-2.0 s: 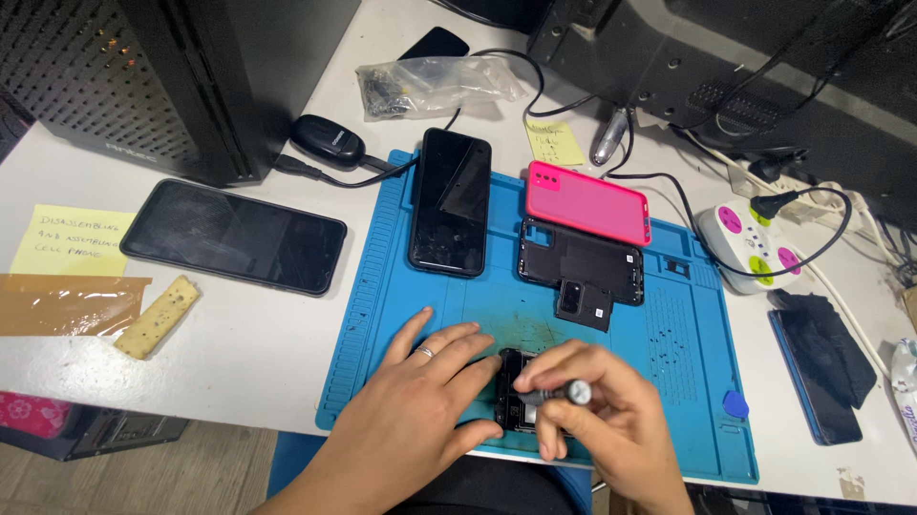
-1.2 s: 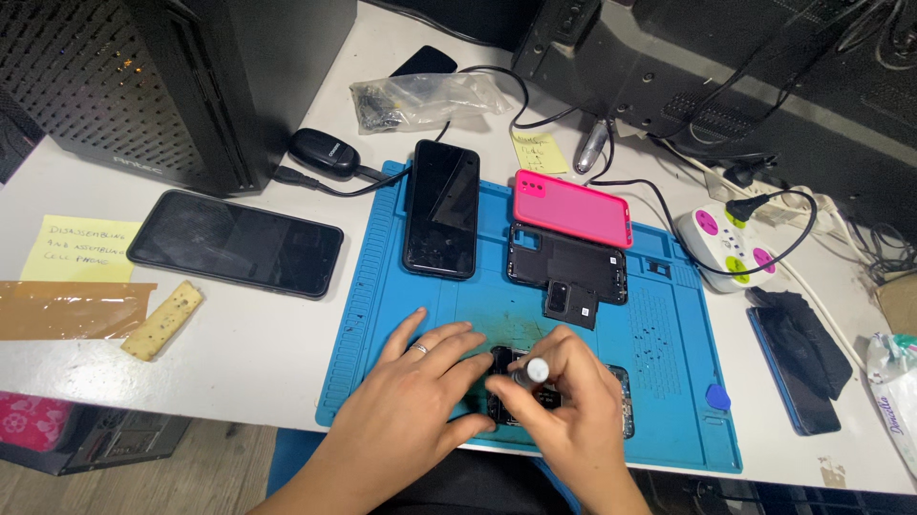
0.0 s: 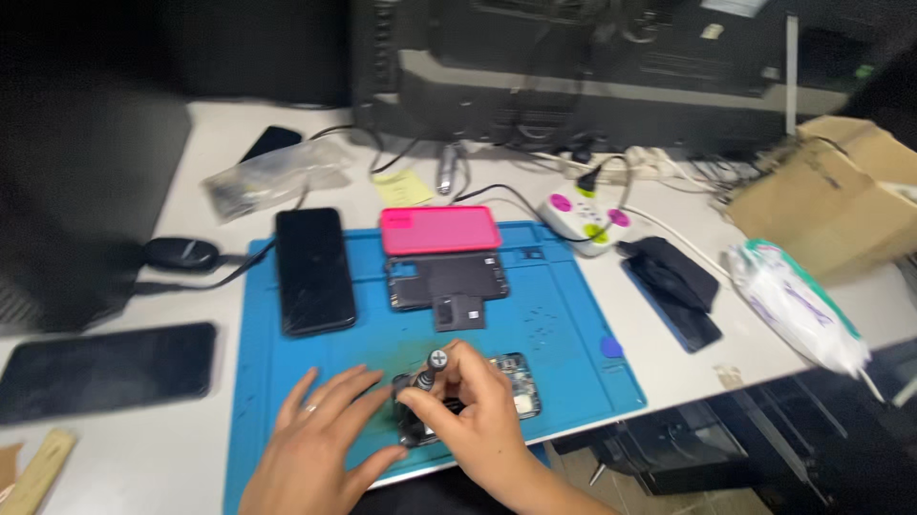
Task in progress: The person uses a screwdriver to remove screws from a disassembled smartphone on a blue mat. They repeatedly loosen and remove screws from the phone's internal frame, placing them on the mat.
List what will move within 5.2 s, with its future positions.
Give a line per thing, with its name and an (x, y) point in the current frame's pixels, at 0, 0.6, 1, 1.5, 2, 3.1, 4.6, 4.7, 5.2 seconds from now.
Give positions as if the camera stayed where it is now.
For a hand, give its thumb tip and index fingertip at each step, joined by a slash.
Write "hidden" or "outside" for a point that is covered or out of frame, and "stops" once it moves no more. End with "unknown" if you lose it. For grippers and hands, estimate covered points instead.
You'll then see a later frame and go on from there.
gray precision screwdriver: (428, 373) (676, 310) (678, 314) (676, 314) (670, 313) (599, 344) (585, 338) (564, 340) (458, 366)
left hand: (404, 451)/(391, 391) (505, 361)/(503, 358) (536, 313)/(531, 320) (553, 318)/(548, 325) (531, 318)/(546, 325) (412, 393)/(413, 392) (423, 427)/(415, 367) (425, 444)/(417, 357) (415, 440)/(406, 351)
right hand: (405, 388)/(440, 393) (671, 304)/(668, 304) (678, 309)/(673, 306) (674, 308)/(670, 306) (672, 308)/(666, 306) (586, 335)/(594, 329) (575, 336)/(580, 326) (556, 346)/(557, 327) (451, 376)/(443, 361)

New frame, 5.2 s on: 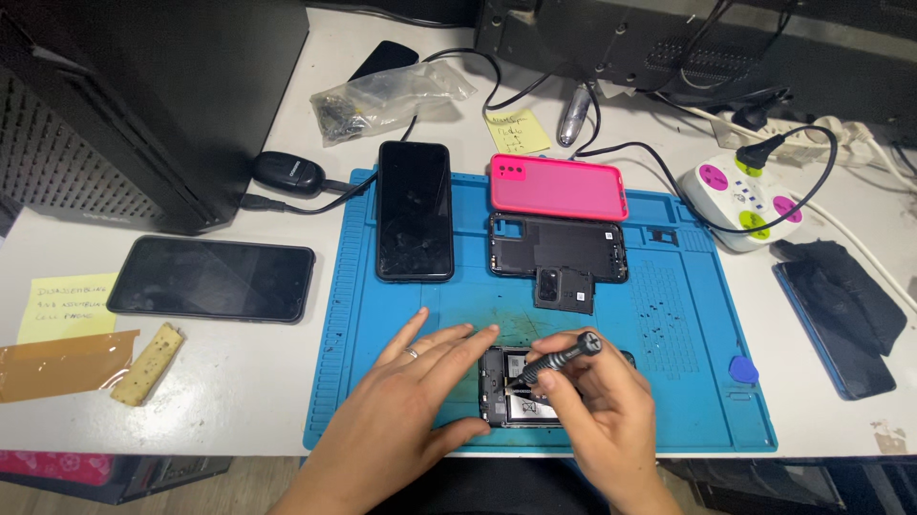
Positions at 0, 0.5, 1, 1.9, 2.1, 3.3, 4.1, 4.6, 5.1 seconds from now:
gray precision screwdriver: (555, 362) (551, 362) (549, 364) (525, 367) (532, 370) (521, 384) (528, 379) (546, 367) (528, 383)
right hand: (544, 372)/(537, 351) (544, 371)/(535, 352) (540, 375)/(532, 355) (532, 365)/(503, 364) (512, 377)/(526, 360) (531, 374)/(514, 381) (518, 385)/(540, 385) (520, 378)/(527, 364) (528, 383)/(495, 377)

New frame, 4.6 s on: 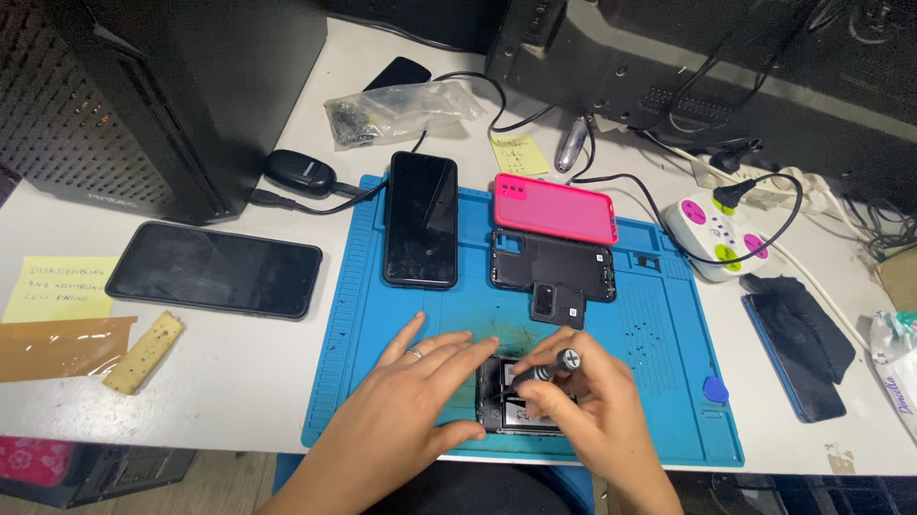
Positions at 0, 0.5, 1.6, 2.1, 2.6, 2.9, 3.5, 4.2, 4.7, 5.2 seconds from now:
gray precision screwdriver: (545, 372) (531, 384) (542, 360) (545, 377) (541, 377) (547, 378) (536, 387) (809, 364) (817, 375) (810, 374)
left hand: (480, 439)/(493, 344) (479, 439)/(496, 345) (480, 440)/(493, 346) (481, 436)/(496, 346) (478, 436)/(492, 346) (477, 435)/(491, 346) (475, 437)/(488, 345) (484, 424)/(505, 333) (622, 326)/(614, 337) (604, 327)/(623, 335)
right hand: (520, 381)/(525, 369) (532, 383)/(498, 378) (503, 377)/(513, 357) (519, 382)/(532, 376) (542, 382)/(520, 369) (521, 388)/(552, 379) (529, 397)/(513, 381) (816, 356)/(806, 356) (834, 367)/(816, 368) (821, 366)/(811, 365)

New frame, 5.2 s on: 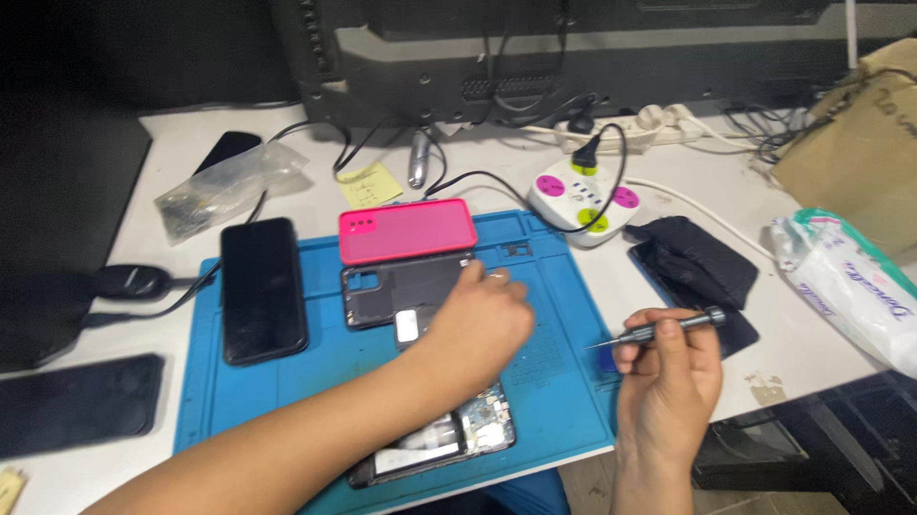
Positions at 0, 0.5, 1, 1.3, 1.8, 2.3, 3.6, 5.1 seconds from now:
gray precision screwdriver: (659, 330) (654, 330) (640, 335) (613, 354) (588, 364) (584, 364) (398, 450) (345, 455)
left hand: (484, 336)/(503, 338) (513, 327)/(530, 330) (341, 393)/(334, 402) (299, 480)/(293, 485) (321, 478)/(320, 485) (329, 485)/(334, 480) (336, 490)/(326, 446) (330, 496)/(323, 452)
right hand: (665, 320)/(658, 320) (663, 316)/(651, 323) (660, 325)/(646, 327) (626, 343)/(622, 338) (578, 352)/(590, 350) (575, 354)/(587, 350) (387, 462)/(378, 443) (325, 476)/(319, 459)

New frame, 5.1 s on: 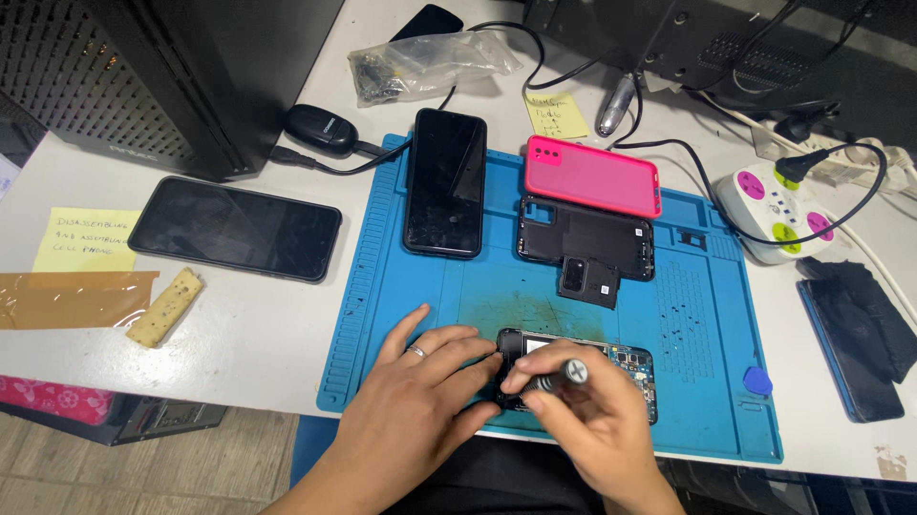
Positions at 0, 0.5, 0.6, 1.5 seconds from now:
right hand: (528, 391)/(522, 373) (526, 386)/(545, 374) (525, 390)/(529, 357) (533, 401)/(535, 385)

